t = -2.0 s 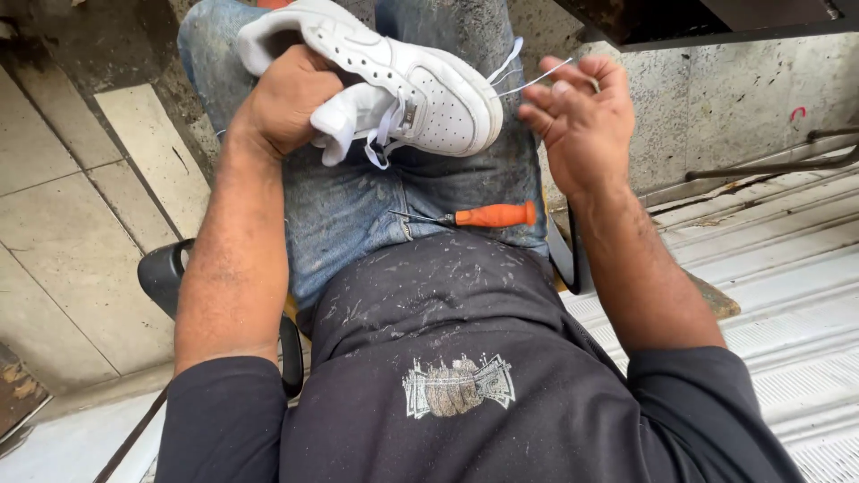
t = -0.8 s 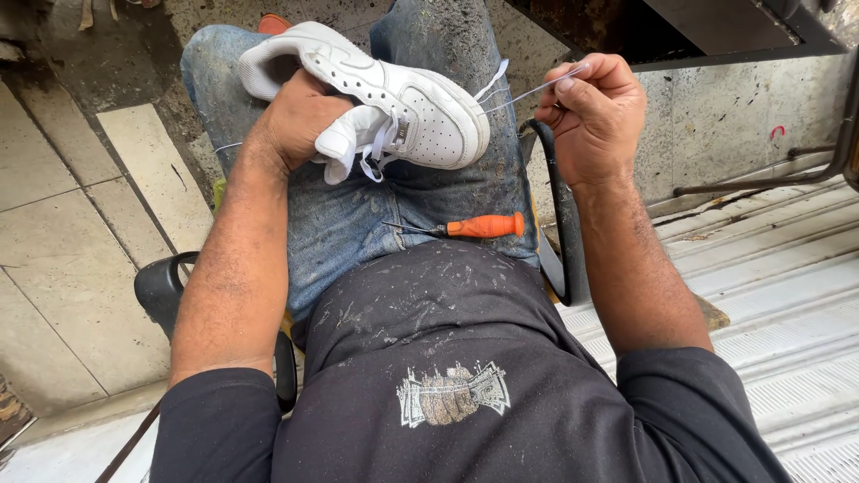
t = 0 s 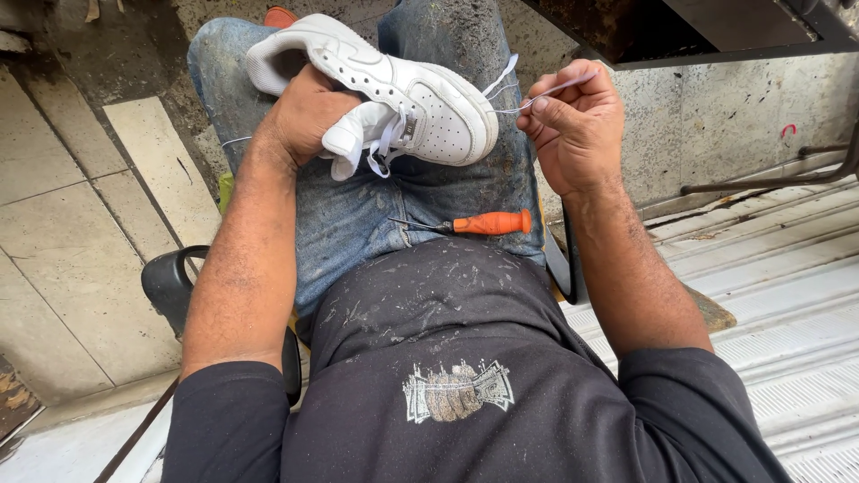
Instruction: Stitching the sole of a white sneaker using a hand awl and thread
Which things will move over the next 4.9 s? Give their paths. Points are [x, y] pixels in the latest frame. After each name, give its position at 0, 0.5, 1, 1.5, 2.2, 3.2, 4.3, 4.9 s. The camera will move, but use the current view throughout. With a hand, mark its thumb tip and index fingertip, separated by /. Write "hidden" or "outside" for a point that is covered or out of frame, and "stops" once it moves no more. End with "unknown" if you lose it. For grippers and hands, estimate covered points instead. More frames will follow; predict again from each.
white sneaker: [381, 94] [378, 94] [379, 93] [358, 81] [358, 81] [358, 81] [395, 95] [401, 109]
white thread: [534, 101] [529, 96] [531, 94] [521, 92] [501, 68] [499, 73] [540, 130] [581, 135]
left hand: [371, 106]/[383, 85] [375, 112]/[385, 86] [371, 108]/[381, 86] [427, 65]/[443, 51] [491, 74]/[495, 47] [479, 82]/[488, 41] [380, 105]/[382, 92] [355, 115]/[382, 98]
right hand: [532, 106]/[562, 82] [532, 108]/[548, 79] [533, 100]/[543, 86] [524, 92]/[547, 78] [490, 93]/[524, 73] [488, 97]/[521, 75] [559, 167]/[560, 126] [733, 170]/[685, 155]

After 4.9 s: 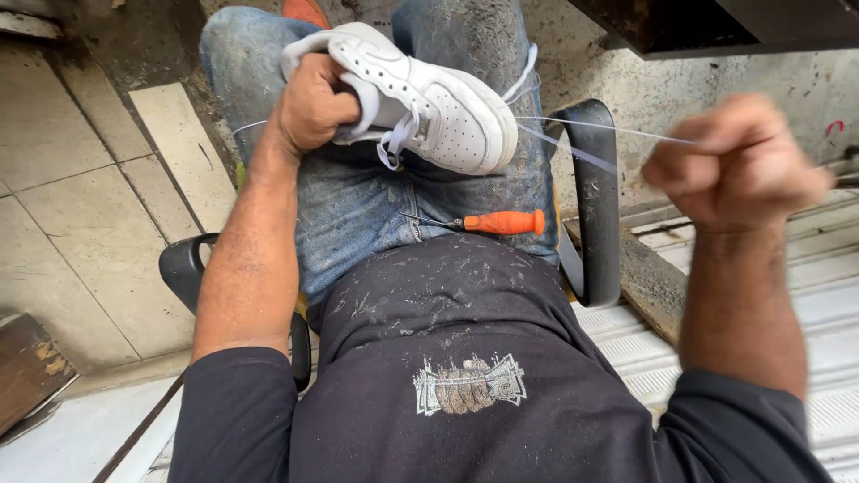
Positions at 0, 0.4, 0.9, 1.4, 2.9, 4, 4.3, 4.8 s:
white sneaker: [405, 99] [412, 105] [409, 110] [421, 111] [421, 111] [421, 151] [418, 151] [421, 157]
orange-handled awl: [486, 223] [486, 223] [486, 223] [486, 223] [480, 228] [568, 256] [566, 257] [574, 244]
white thread: [597, 127] [580, 135] [555, 104] [551, 104] [537, 111] [521, 175] stops
left hand: [361, 104]/[390, 86] [388, 118]/[394, 90] [359, 133]/[357, 122] [126, 162]/[121, 177] [338, 137]/[322, 111] [463, 212]/[451, 185] [464, 211]/[454, 179] [469, 215]/[429, 210]
right hand: [760, 172]/[707, 154] [758, 189]/[761, 170] [575, 110]/[573, 117] [816, 55]/[795, 58] [498, 240]/[516, 229] [571, 280]/[566, 244] [570, 279]/[562, 245] [598, 259]/[574, 230]

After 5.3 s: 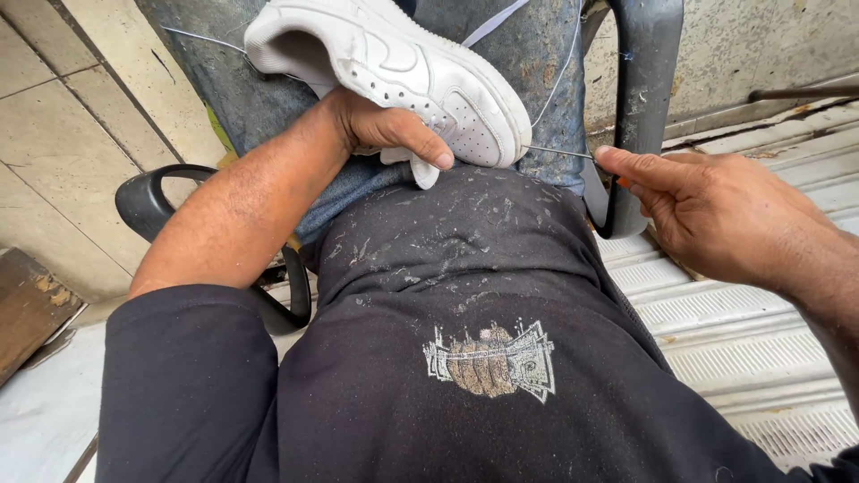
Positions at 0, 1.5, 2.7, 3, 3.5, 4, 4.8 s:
white sneaker: [400, 74] [387, 79] [388, 77] [386, 75] [373, 42] outside outside
orange-handled awl: [597, 158] [534, 165] [519, 160] [578, 136] [719, 77] outside outside
white thread: [558, 81] [558, 81] [558, 81] [558, 81] [558, 81] [558, 81] outside
left hand: [449, 169]/[486, 143] [460, 153]/[481, 161] [464, 149]/[479, 158] [462, 149]/[450, 174] [462, 108]/[485, 98] outside outside
right hand: [637, 194]/[603, 154] [586, 219]/[545, 163] [557, 217]/[524, 159] [549, 204]/[509, 155] [546, 71]/[569, 84] outside outside

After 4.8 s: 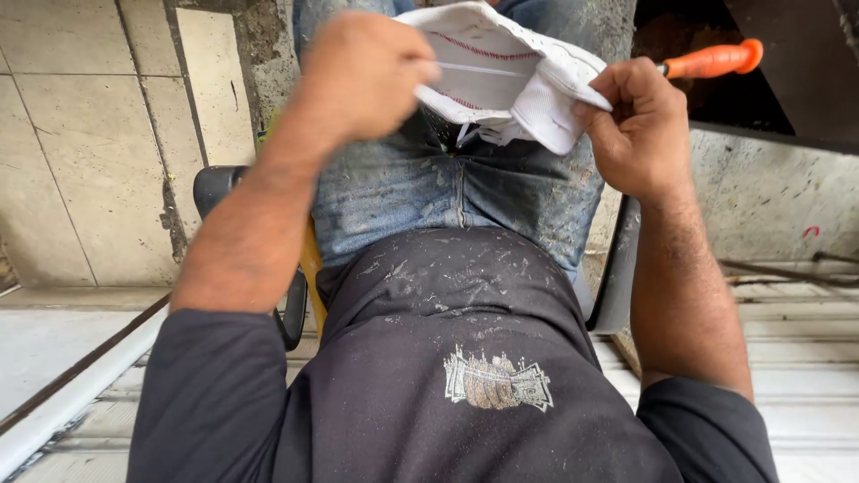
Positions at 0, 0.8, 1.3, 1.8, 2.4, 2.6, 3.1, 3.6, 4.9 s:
white sneaker: [507, 74] [502, 83] [503, 106] [498, 99] [515, 99] [515, 99] [510, 111] [508, 105] [504, 104]
orange-handled awl: [691, 64] [666, 89] [776, 142] [735, 164] [805, 113] [795, 150] [802, 166] [834, 147] hidden
white thread: [470, 68] [336, 73] [352, 84] [352, 84] [642, 104] [641, 107] [643, 138] [648, 137] [621, 127]
left hand: [433, 66]/[434, 73] [512, 73]/[524, 115] [538, 105]/[552, 127] [548, 91]/[536, 142] [547, 63]/[534, 100] [547, 64]/[533, 97] [536, 76]/[531, 100] [536, 74]/[531, 97] [536, 81]/[515, 101]
right hand: [584, 105]/[597, 98] [628, 96]/[639, 80] [648, 130]/[635, 131] [638, 118]/[627, 118] [602, 126]/[692, 109] [605, 128]/[675, 133] [679, 126]/[672, 132] [730, 146]/[687, 147] [630, 158]/[685, 125]

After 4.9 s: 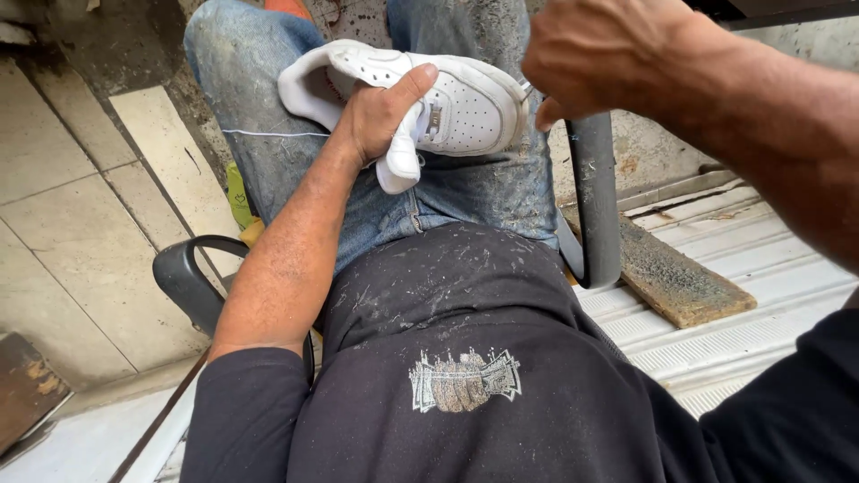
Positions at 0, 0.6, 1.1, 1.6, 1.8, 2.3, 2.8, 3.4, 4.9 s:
orange-handled awl: hidden [571, 241] [552, 82] [566, 26] [538, 91] [482, 219] stops
white thread: [526, 89] [529, 79] [532, 69] [542, 74] [546, 76] [558, 78] [569, 116] [563, 98] [575, 73]
left hand: [430, 69]/[421, 94] [425, 69]/[422, 89] [426, 68]/[419, 95] [422, 67]/[421, 92] [425, 66]/[423, 90] [417, 79]/[417, 114] [394, 105]/[388, 82] [398, 93]/[387, 75] [149, 123]/[131, 117]
right hand: [553, 114]/[596, 62] [547, 151]/[543, 133] [540, 99]/[556, 12] [586, 63]/[571, 38] [505, 194]/[498, 161] [557, 89]/[604, 75] [670, 60]/[663, 44] [610, 92]/[625, 78] unknown

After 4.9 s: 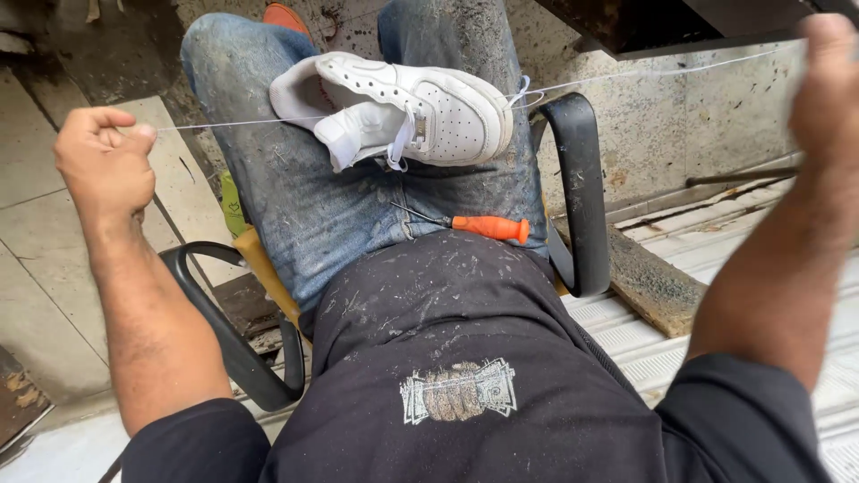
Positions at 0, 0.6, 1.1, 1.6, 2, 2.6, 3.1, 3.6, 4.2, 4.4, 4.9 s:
white sneaker: [397, 113] [395, 116] [411, 109] [419, 105] [423, 128] [435, 146] [432, 149] [425, 152] [418, 153] [420, 160] [422, 148]
orange-handled awl: [472, 224] [472, 224] [477, 225] [562, 230] [625, 218] [619, 221] [619, 210] [602, 189] [580, 184] [574, 192] [565, 178]
white thread: [564, 86] [219, 179] [315, 142] [439, 142] [535, 142] stops
left hand: [144, 126]/[126, 119] [57, 176]/[36, 175] [269, 111]/[301, 91] [343, 119]/[344, 95] [399, 156]/[438, 127] [423, 176]/[482, 142] [420, 184]/[468, 156] [435, 192]/[486, 153] [436, 192]/[478, 157] [438, 192]/[476, 152] [449, 181]/[479, 148]

